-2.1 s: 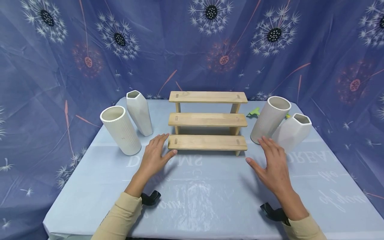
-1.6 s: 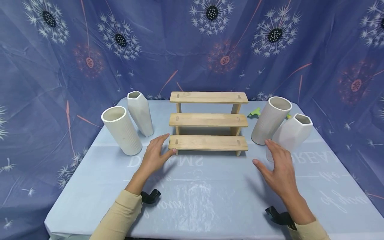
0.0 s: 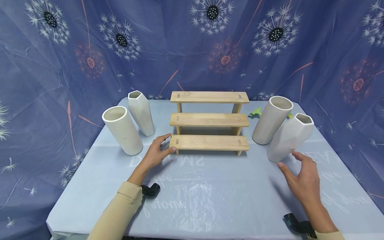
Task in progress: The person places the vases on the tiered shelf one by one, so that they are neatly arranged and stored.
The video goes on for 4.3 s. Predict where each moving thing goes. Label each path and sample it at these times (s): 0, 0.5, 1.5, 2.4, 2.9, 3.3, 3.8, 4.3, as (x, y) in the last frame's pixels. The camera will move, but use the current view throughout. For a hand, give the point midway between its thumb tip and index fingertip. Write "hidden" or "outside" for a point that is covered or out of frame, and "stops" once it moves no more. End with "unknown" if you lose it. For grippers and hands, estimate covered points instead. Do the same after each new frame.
right hand: (291, 159) (294, 156) (291, 151) (289, 147) (288, 149) stops

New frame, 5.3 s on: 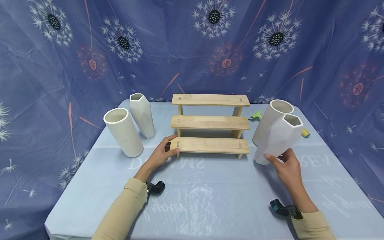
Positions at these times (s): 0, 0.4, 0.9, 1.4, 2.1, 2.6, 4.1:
white faceted vase: (279, 139) (275, 136) (268, 133) (260, 129) (252, 125) (246, 124) (235, 123)
right hand: (274, 150) (269, 148) (261, 143) (253, 138) (247, 135) (242, 135) (232, 134)

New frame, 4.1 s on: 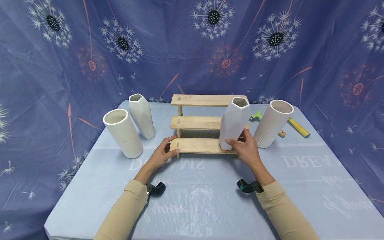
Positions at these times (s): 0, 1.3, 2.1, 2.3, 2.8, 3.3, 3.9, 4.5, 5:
right hand: (232, 135) (229, 134) (235, 137) (238, 137) (243, 140) (245, 142) stops

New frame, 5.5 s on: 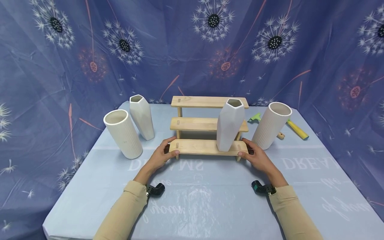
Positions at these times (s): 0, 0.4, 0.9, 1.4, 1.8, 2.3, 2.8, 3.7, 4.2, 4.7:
left hand: (176, 145) (176, 145) (176, 145) (175, 145) (171, 146) (161, 146) (150, 146) (133, 148) (126, 148) (120, 149)

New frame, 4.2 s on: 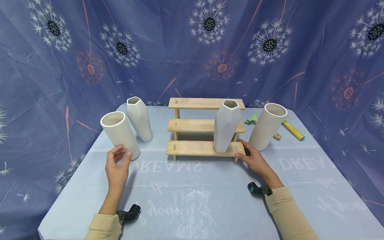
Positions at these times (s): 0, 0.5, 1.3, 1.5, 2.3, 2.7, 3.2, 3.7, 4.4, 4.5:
left hand: (124, 150) (118, 151) (116, 147) (118, 146) (122, 146) (123, 145) (124, 145) (124, 145) (127, 147) (129, 147)

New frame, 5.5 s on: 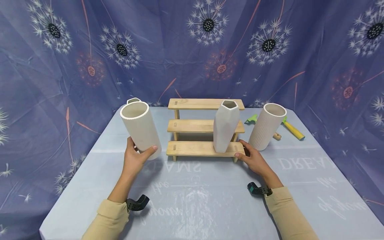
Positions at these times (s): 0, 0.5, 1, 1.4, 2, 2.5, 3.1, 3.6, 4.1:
white cylindrical vase: (141, 130) (154, 128) (166, 127) (172, 127) (179, 127) (182, 127) (186, 127) stops
left hand: (146, 141) (159, 140) (169, 137) (175, 138) (182, 138) (184, 137) (188, 136) stops

